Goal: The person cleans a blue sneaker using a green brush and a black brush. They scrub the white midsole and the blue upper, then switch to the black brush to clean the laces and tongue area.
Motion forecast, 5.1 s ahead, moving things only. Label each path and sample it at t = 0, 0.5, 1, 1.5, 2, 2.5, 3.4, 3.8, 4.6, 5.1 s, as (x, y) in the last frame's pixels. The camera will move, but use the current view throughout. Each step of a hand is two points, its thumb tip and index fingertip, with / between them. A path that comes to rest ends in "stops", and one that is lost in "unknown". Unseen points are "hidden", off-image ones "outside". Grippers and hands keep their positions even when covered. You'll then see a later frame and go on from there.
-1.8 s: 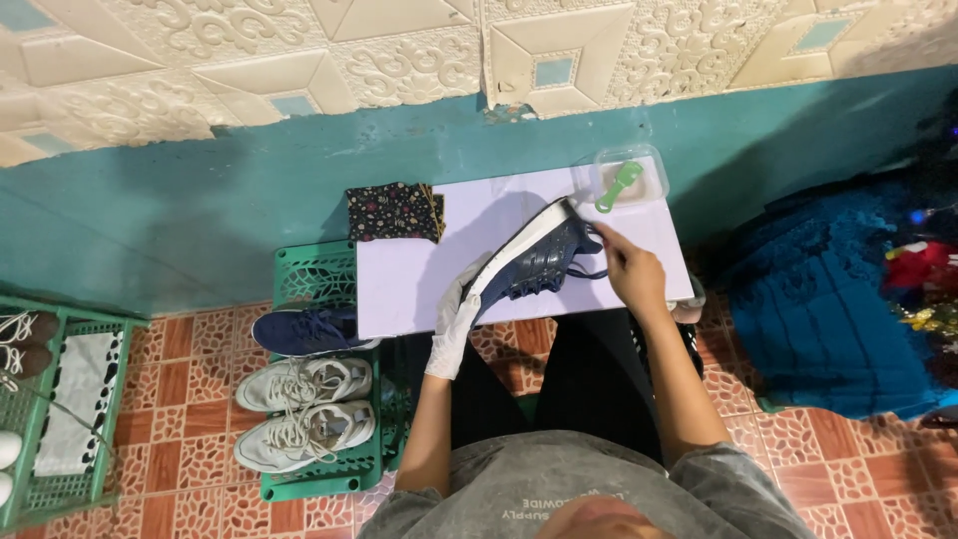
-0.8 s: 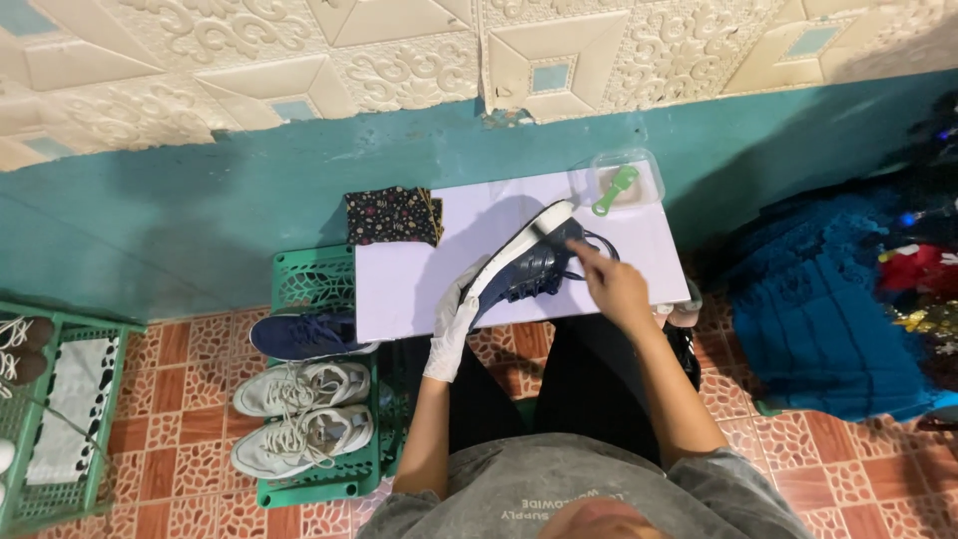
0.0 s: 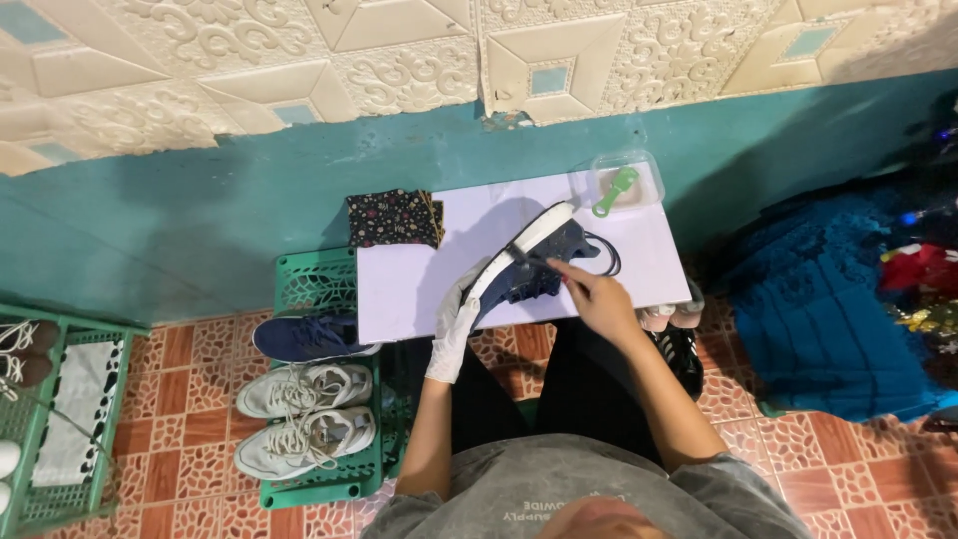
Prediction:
small black brush: (534, 260) (557, 247) (533, 262) (535, 258) (520, 273) (526, 265) (527, 273) (529, 273) (533, 279) (532, 284)
right hand: (570, 284)/(554, 267) (588, 272)/(571, 251) (562, 287)/(547, 269) (571, 285)/(550, 263) (555, 293)/(538, 274) (560, 289)/(543, 268) (556, 292)/(540, 270) (558, 292)/(543, 272) (563, 297)/(546, 279) (566, 304)/(549, 289)

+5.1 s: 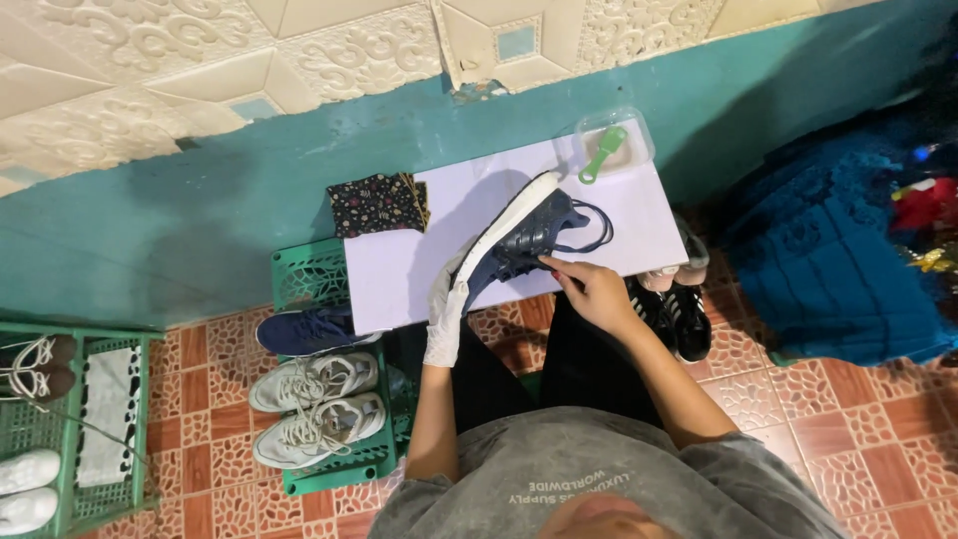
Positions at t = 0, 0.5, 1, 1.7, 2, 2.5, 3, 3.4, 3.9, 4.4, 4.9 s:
small black brush: (525, 259) (516, 263) (517, 251) (498, 283) (503, 298) (496, 282) (505, 258) (505, 255) (492, 277) (507, 259) (508, 260)
right hand: (561, 276)/(543, 262) (552, 281)/(536, 266) (551, 274)/(532, 252) (533, 294)/(512, 280) (531, 309)/(518, 309) (523, 296)/(510, 288) (533, 277)/(526, 266) (532, 273)/(522, 265) (523, 289)/(512, 285) (542, 279)/(519, 260) (540, 279)/(523, 260)

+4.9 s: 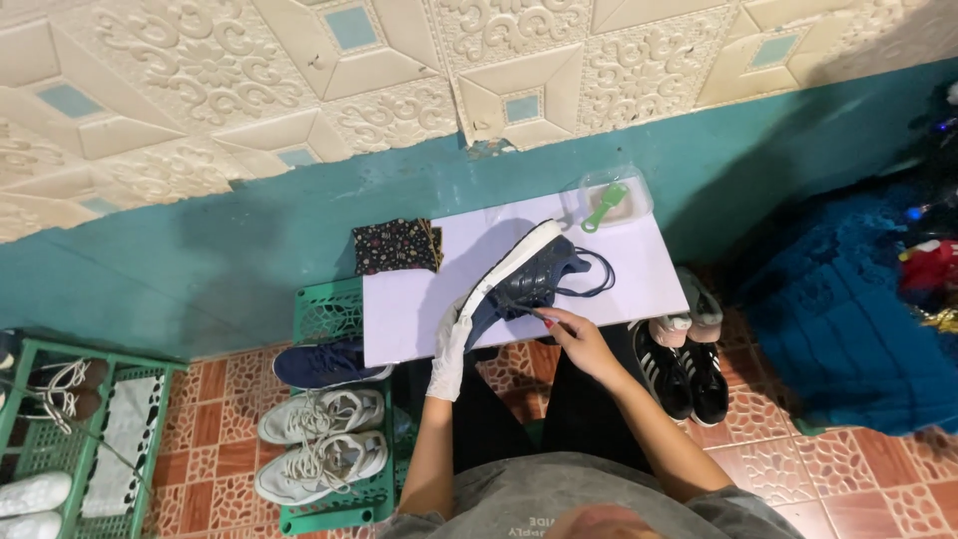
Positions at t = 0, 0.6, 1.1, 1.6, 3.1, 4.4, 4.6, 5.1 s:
small black brush: (521, 307) (514, 309) (529, 287) (507, 315) (530, 287) (510, 312) (518, 302) (517, 301)
right hand: (550, 327)/(534, 308) (546, 326)/(527, 308) (557, 314)/(541, 290) (539, 336)/(517, 320) (560, 311)/(542, 290) (544, 326)/(525, 312) (550, 320)/(531, 304) (551, 320)/(532, 303)

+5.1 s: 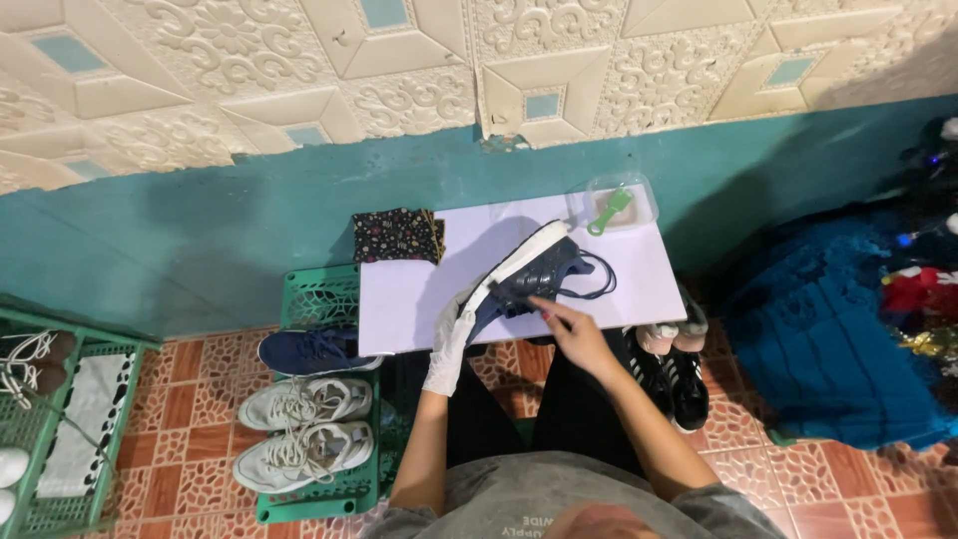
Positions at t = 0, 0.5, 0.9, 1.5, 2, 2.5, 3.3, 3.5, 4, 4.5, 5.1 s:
small black brush: (516, 298) (510, 301) (490, 323) (488, 321) (499, 307) (512, 301) (513, 304) (516, 305) (506, 317) (525, 290) (526, 290)
left hand: (473, 312)/(477, 291) (472, 313)/(477, 291) (457, 310)/(475, 291) (454, 305)/(474, 287) (459, 304)/(472, 288) (471, 309)/(478, 292) stops
right hand: (549, 319)/(531, 300) (539, 323)/(521, 302) (525, 343)/(501, 323) (524, 338)/(501, 321) (531, 329)/(509, 308) (541, 323)/(525, 304) (543, 327)/(528, 308) (545, 325)/(530, 306) (535, 332)/(518, 316) (552, 318)/(536, 296) (552, 311)/(536, 292)

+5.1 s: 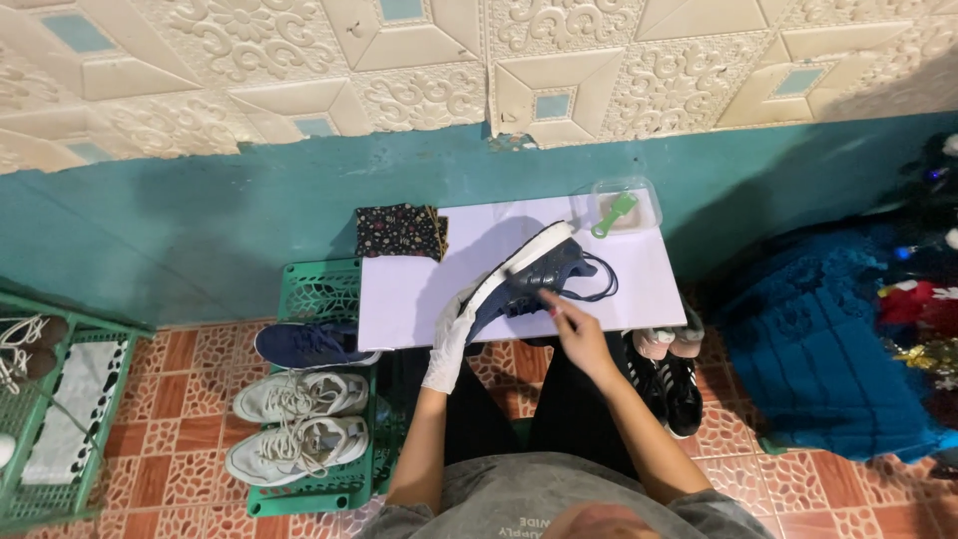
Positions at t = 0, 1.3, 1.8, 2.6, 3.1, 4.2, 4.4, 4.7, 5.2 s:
small black brush: (528, 289) (525, 293) (548, 273) (527, 317) (532, 313) (558, 282) (540, 293) (541, 290) (556, 282)
right hand: (553, 311)/(539, 291) (554, 318)/(536, 296) (573, 303)/(561, 278) (550, 337)/(536, 336) (555, 336)/(544, 319) (575, 309)/(567, 287) (557, 315)/(548, 293) (561, 315)/(550, 293) (576, 309)/(567, 287)

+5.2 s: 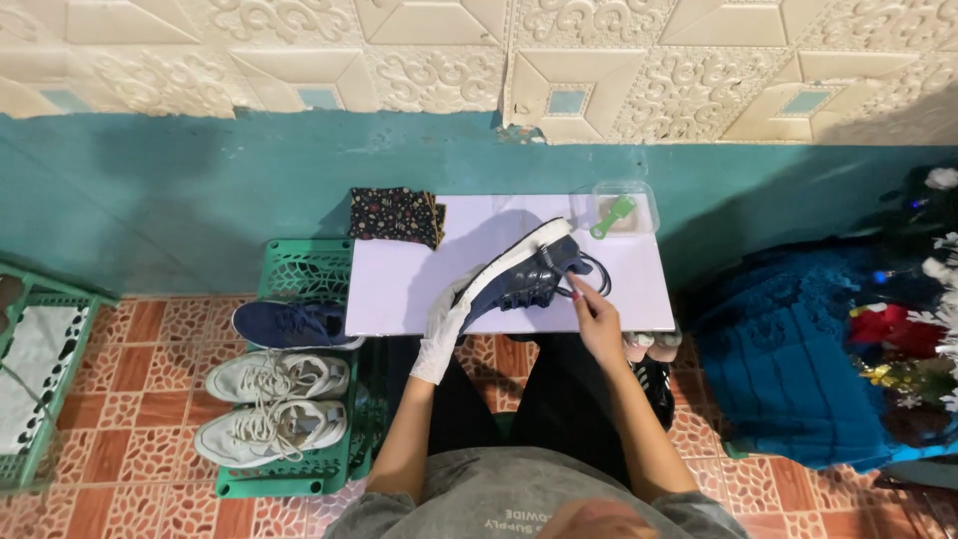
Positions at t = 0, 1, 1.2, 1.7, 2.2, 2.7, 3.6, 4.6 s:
small black brush: (558, 271) (565, 272) (552, 278) (549, 276) (559, 286) (537, 291) (545, 288) (548, 284)
right hand: (577, 299)/(570, 277) (582, 300)/(575, 278) (572, 306)/(563, 282) (567, 303)/(558, 285) (572, 307)/(563, 306) (554, 310)/(545, 309) (559, 305)/(554, 316) (567, 306)/(554, 326)

